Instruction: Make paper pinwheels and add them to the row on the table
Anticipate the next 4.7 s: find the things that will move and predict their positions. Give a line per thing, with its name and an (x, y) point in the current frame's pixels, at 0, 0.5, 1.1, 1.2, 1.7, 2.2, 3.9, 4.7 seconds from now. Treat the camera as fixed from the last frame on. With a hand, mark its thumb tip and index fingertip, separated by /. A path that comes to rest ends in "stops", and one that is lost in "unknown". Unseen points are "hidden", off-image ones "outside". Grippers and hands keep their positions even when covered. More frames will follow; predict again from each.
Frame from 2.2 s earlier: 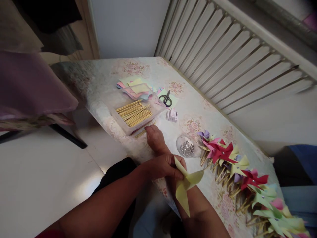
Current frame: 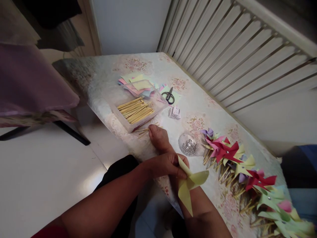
yellow paper pinwheel head: (190, 181) (190, 182) (191, 182) (191, 182) (191, 182) (191, 182) (170, 194) (168, 206)
thin wooden stick: (142, 130) (142, 130) (142, 130) (142, 130) (142, 130) (145, 129) hidden (211, 221)
left hand: (191, 181)/(186, 174) (190, 182)/(186, 174) (191, 182)/(187, 175) (192, 182)/(187, 175) (191, 182)/(187, 175) (191, 182)/(187, 175) (173, 196)/(169, 189) (172, 211)/(173, 203)
right hand: (151, 131)/(149, 131) (152, 131)/(148, 130) (150, 128)/(149, 128) (149, 130)/(148, 130) (149, 129)/(148, 131) (151, 129)/(150, 131) (166, 174)/(166, 173) (214, 224)/(207, 220)

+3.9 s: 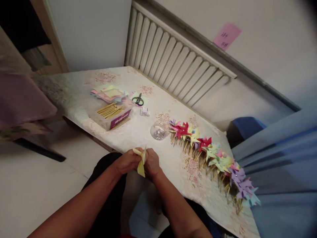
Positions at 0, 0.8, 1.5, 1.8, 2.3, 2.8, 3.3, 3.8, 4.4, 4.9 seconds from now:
yellow paper pinwheel head: (142, 159) (141, 166) (149, 171) stops
thin wooden stick: hidden (179, 178) (183, 187) (183, 185) (183, 184) (183, 184) (190, 185) (203, 184) (217, 204) (220, 223)
left hand: (143, 159)/(141, 158) (144, 168)/(144, 165) (151, 174)/(152, 171) (152, 174)/(154, 170) (153, 174)/(155, 171) (153, 174)/(154, 172) (153, 173)/(154, 171) stops
right hand: (143, 158)/(144, 157) (182, 181)/(177, 180) (187, 187)/(183, 186) (186, 187)/(182, 186) (186, 187)/(182, 185) (186, 187)/(182, 185) (191, 189)/(186, 181) (200, 186)/(198, 186) (213, 203)/(209, 196) (221, 210)/(212, 195)

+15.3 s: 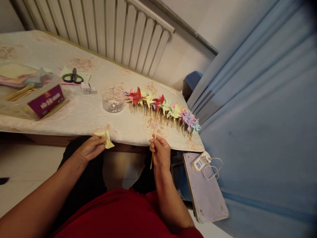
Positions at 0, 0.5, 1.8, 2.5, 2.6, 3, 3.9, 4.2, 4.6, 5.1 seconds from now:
thin wooden stick: (153, 150) (153, 150) (153, 152) (156, 146) (155, 146) (150, 134) (149, 131) (145, 132) (145, 135) (146, 137)
right hand: (154, 139)/(154, 135) (154, 139)/(153, 135) (154, 140)/(153, 137) (159, 136)/(157, 136) (161, 133)/(159, 134) (159, 130)/(161, 134) (149, 134)/(147, 134) (147, 133)/(143, 132) (145, 134)/(144, 131) (146, 134)/(144, 134)

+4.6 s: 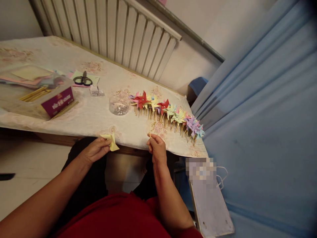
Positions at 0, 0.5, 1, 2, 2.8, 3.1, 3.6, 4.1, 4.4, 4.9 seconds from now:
yellow paper pinwheel head: (112, 141) (112, 141) (112, 140) (112, 141) (113, 141) (113, 140) (132, 123) (138, 113) stops
thin wooden stick: (150, 139) (151, 141) (152, 145) (152, 150) (151, 151) (150, 151) (149, 135) (148, 114) stops
left hand: (113, 141)/(114, 139) (113, 140)/(114, 139) (114, 141)/(114, 140) (113, 141)/(115, 140) (114, 141)/(115, 139) (115, 140)/(116, 139) (133, 122)/(134, 123) (138, 112)/(139, 113) stops
right hand: (150, 139)/(149, 135) (151, 138)/(149, 138) (151, 141)/(149, 137) (151, 142)/(149, 139) (150, 142)/(149, 139) (149, 142)/(148, 139) (148, 128)/(147, 127) (147, 115)/(146, 113) (147, 114)/(146, 113) (147, 114)/(147, 117)

